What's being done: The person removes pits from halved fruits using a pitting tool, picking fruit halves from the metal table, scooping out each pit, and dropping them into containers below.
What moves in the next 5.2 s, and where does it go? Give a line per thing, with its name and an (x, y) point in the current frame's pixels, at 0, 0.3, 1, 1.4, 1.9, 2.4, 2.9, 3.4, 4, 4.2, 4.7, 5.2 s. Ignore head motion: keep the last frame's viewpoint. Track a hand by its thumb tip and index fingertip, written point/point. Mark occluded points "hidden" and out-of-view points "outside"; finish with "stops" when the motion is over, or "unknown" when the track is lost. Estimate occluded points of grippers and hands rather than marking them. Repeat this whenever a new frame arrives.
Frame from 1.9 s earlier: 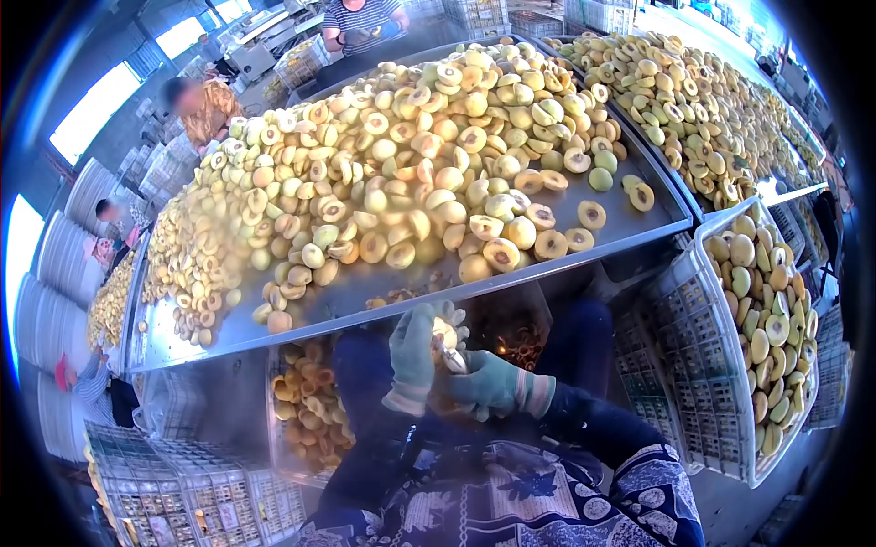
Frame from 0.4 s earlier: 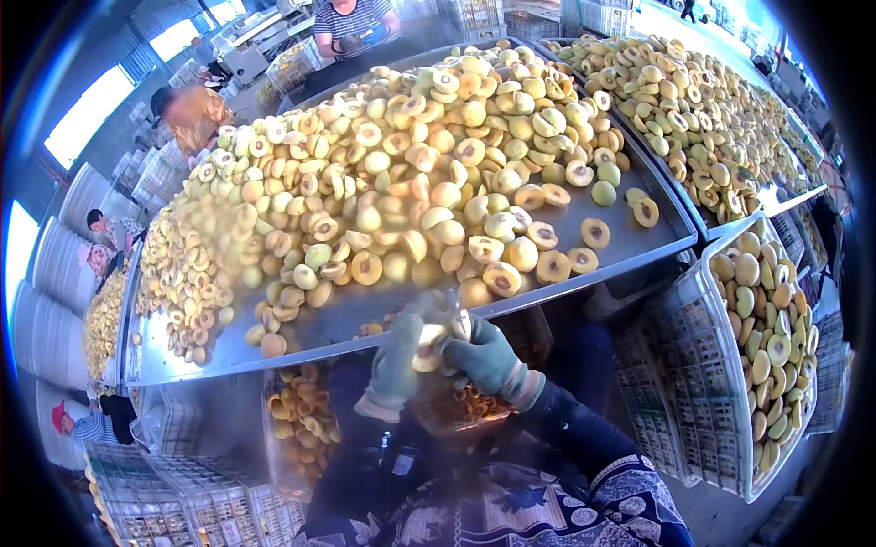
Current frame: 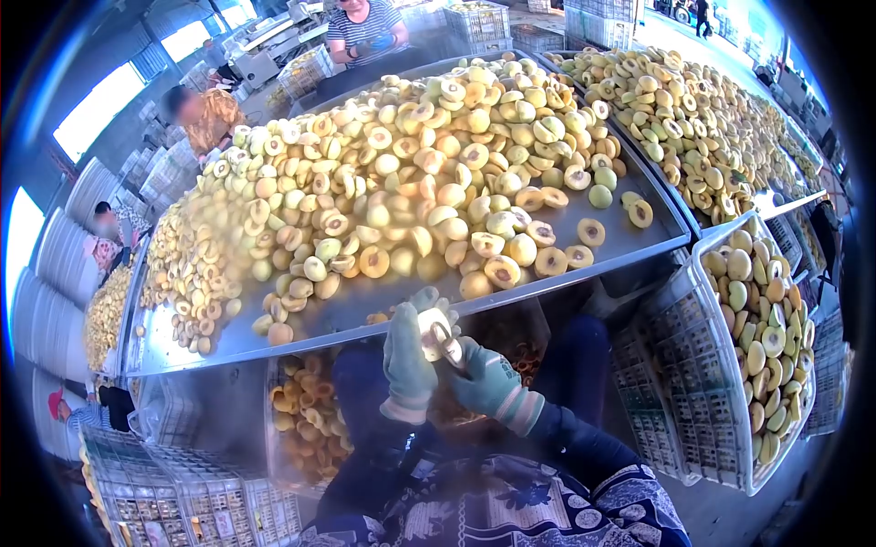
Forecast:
metal pitting tool: (450, 347) (445, 356) (455, 375) (448, 381) (440, 388) (426, 374) (450, 372) (427, 380) (459, 378) (463, 379) hidden hidden
yellow peach half: (433, 332) (433, 338) (447, 352) (441, 357) (436, 361) (399, 351) hidden hidden hidden hidden hidden hidden
left hand: (401, 308)/(430, 295) (404, 325)/(420, 304) (432, 323)/(449, 325) (422, 327)/(441, 329) (417, 342)/(436, 330) (377, 330)/(395, 315) (296, 393)/(294, 390) (311, 395)/(299, 385) (319, 378)/(292, 369) (291, 361)/(271, 361) (329, 353)/(325, 347) (323, 347)/(325, 350)
right hand: (439, 366)/(441, 359) (431, 377)/(433, 364) (445, 399)/(437, 398) (435, 405)/(433, 408) (431, 415)/(427, 418) (444, 394)/(431, 416) (445, 394)/(453, 401) (426, 401)/(430, 405) (457, 394)/(454, 398) (461, 390)/(453, 394) (457, 396)/(454, 394) (466, 401)/(461, 398)

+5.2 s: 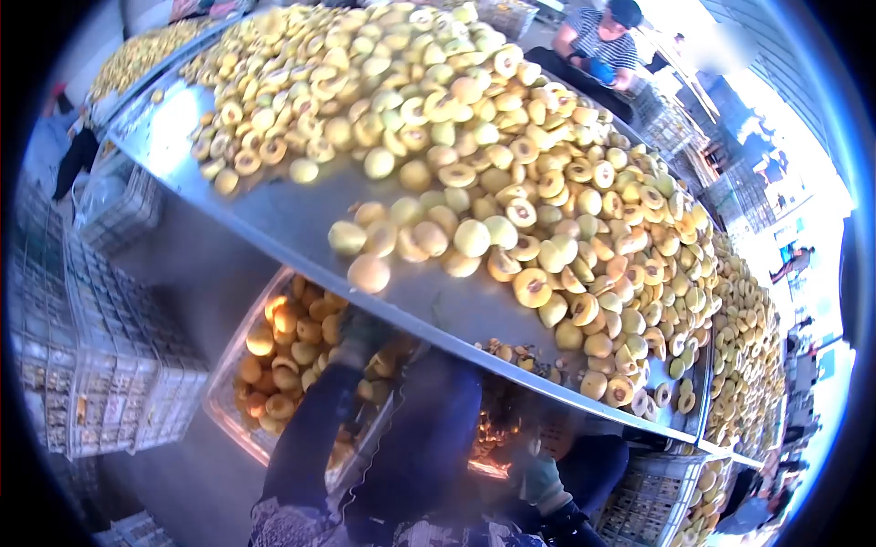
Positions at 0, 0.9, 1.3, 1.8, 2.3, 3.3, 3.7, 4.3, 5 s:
metal pitting tool: hidden (572, 427) (591, 455) (576, 468) (603, 489) (576, 452) (607, 443) (642, 455) (592, 472)
yellow peach half: hidden (551, 345) (591, 444) (594, 461) (594, 464) hidden hidden hidden hidden
yellow peach half: (593, 386) (593, 386) (593, 386) (593, 386) (593, 386) (600, 374) (597, 382) (622, 446) (602, 460)
left hand: (392, 312)/(385, 312) (548, 352)/(560, 316) (610, 415)/(606, 410) (611, 435)/(609, 426) (607, 440)/(612, 433) (608, 394)/(600, 364) (608, 399)/(592, 380) (634, 443)/(643, 423) (622, 448)/(624, 436)
right hand: (512, 468)/(512, 465) (558, 441)/(555, 436) (592, 456)/(576, 455) (572, 483)/(564, 474) (591, 506)/(580, 520) (562, 462)/(560, 459) (599, 446)/(592, 446) (639, 460)/(623, 453) (580, 487)/(583, 477)

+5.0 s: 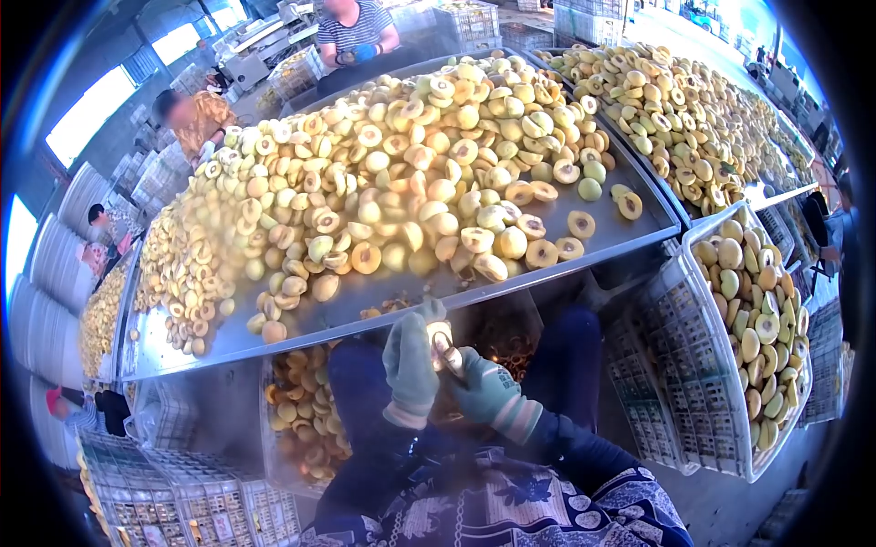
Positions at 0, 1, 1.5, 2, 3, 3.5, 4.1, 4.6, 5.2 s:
metal pitting tool: (450, 357) (434, 374) (441, 345) (428, 336) (430, 354) (425, 355) (441, 355) (426, 341) (415, 309)
yellow peach half: (324, 287) (324, 287) (324, 287) (330, 278) (422, 333) (419, 336) hidden hidden hidden
yellow peach half: hidden hidden hidden hidden hidden hidden hidden (296, 283) (359, 304)
left hand: (410, 322)/(430, 309) (409, 320)/(425, 316) (300, 332)/(294, 335) (342, 283)/(326, 277) (397, 314)/(415, 300) (399, 323)/(409, 302) (315, 342)/(316, 337) (303, 292)/(289, 264) (371, 309)/(364, 293)
right hand: (439, 377)/(449, 367) (444, 394)/(432, 411) (428, 365)/(424, 376) (413, 352)/(420, 361) (418, 376)/(424, 372) (426, 375)/(441, 397) (442, 394)/(437, 388) (410, 370)/(417, 364) (401, 311)/(398, 328)

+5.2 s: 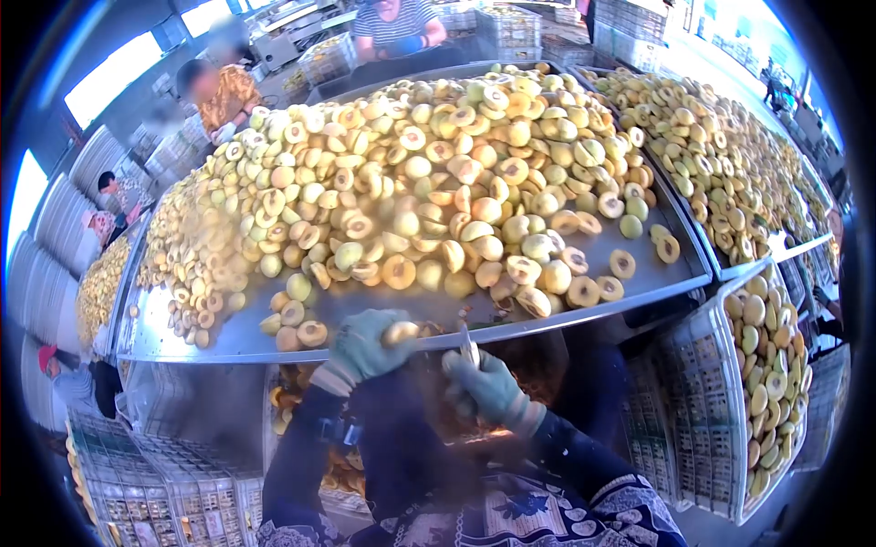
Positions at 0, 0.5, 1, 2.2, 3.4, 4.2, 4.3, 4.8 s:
metal pitting tool: (468, 350) (537, 360) (541, 374) (503, 408) (494, 420) (474, 390) (470, 388) (452, 382)
yellow peach half: (400, 332) (488, 379) (505, 391) (485, 398) (482, 401) hidden hidden hidden
yellow peach half: (312, 332) (312, 332) (312, 332) (312, 332) (312, 332) (312, 332) (312, 332) (330, 324)
left hand: (412, 339)/(405, 320) (504, 379)/(500, 353) (490, 372)/(500, 365) (479, 356)/(500, 375) (478, 374)/(486, 364) (324, 363)/(312, 355) (306, 352)/(294, 349) (344, 326)/(330, 308)
right hand: (454, 352)/(447, 368) (517, 374)/(498, 370) (519, 385)/(501, 385) (499, 425)/(500, 408) (489, 434)/(479, 443) (467, 405)/(459, 420) (461, 402)/(456, 417) (443, 397)/(440, 405)

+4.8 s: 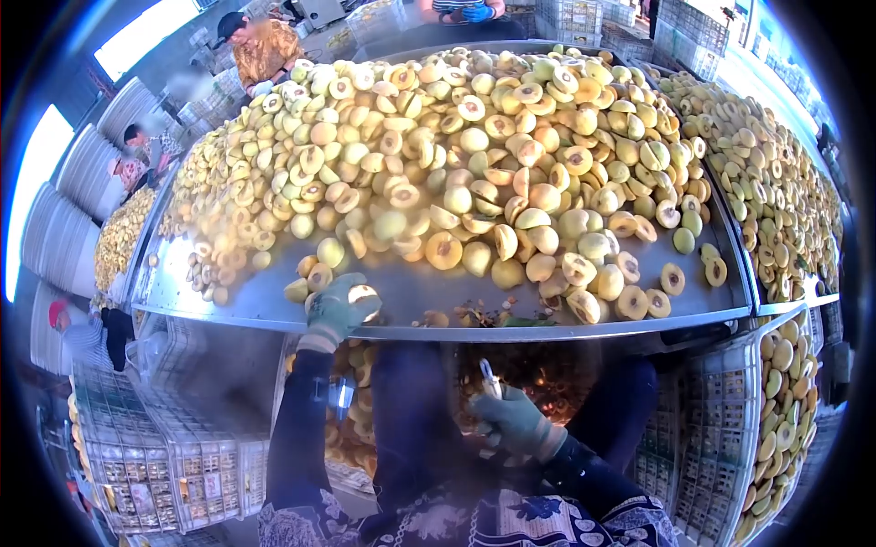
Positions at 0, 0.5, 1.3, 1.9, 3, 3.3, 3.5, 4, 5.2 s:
metal pitting tool: (490, 383) (538, 389) (535, 417) (535, 433) (517, 437) (512, 432) (526, 423) (552, 379) (561, 399)
yellow peach half: (363, 299) (501, 372) (522, 405) (530, 412) (517, 409) (509, 400) (496, 394) hidden hidden
yellow peach half: (583, 306) (583, 306) (583, 306) (583, 306) (583, 306) (583, 306) (583, 306) (583, 306) (550, 377)
left hand: (378, 304)/(364, 282) (481, 338)/(512, 321) (534, 357)/(550, 377) (536, 380)/(546, 375) (521, 379)/(533, 375) (500, 368)/(516, 361) (477, 363)/(503, 353) (422, 328)/(414, 306) (546, 369)/(559, 345)
right hand: (478, 398)/(474, 406) (518, 392)/(509, 389) (526, 435)/(525, 424) (525, 457)/(514, 459) (519, 450)/(501, 464) (514, 444)/(504, 464) (528, 434)/(513, 459) (537, 395)/(527, 397) (546, 421)/(544, 401)

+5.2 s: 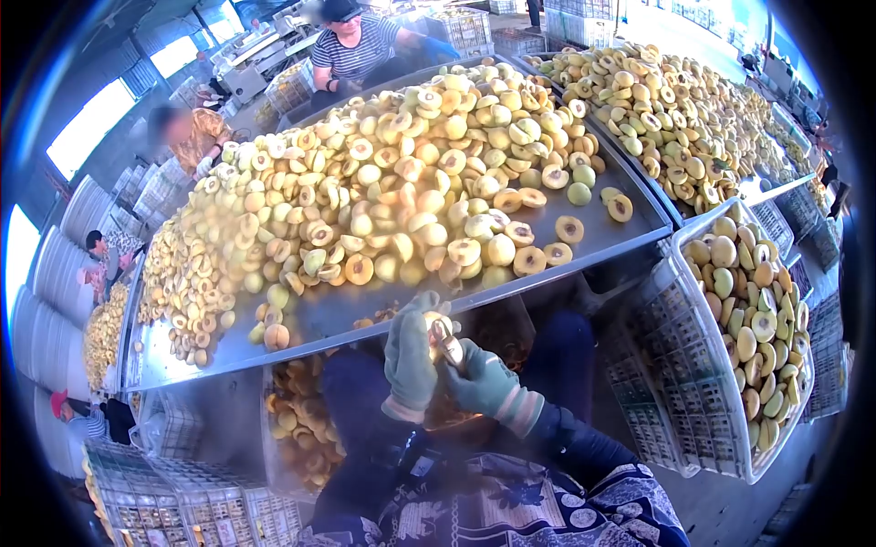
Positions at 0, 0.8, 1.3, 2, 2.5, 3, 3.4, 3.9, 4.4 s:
metal pitting tool: (450, 347) (451, 371) (438, 376) (447, 355) (495, 316) (471, 303) (446, 347) (445, 361) (445, 358)
yellow peach half: (438, 332) (436, 358) (430, 360) hidden hidden hidden hidden hidden hidden
yellow peach half: (464, 252) (464, 252) (464, 252) (464, 252) (470, 245) (449, 293) (431, 329) (432, 341) (434, 343)
left hand: (412, 317)/(425, 299) (426, 326)/(446, 330) (414, 327)/(436, 333) (295, 348)/(292, 348) (484, 252)/(457, 231) (435, 287)/(443, 265) (403, 308)/(425, 292) (411, 315)/(433, 312) (420, 319)/(437, 320)
right hand: (440, 367)/(438, 353) (444, 397)/(437, 390) (431, 397)/(423, 398) (437, 369)/(432, 383) (482, 328)/(476, 335) (456, 308)/(446, 327) (433, 365)/(446, 362) (438, 386)/(453, 373) (449, 381)/(455, 368)

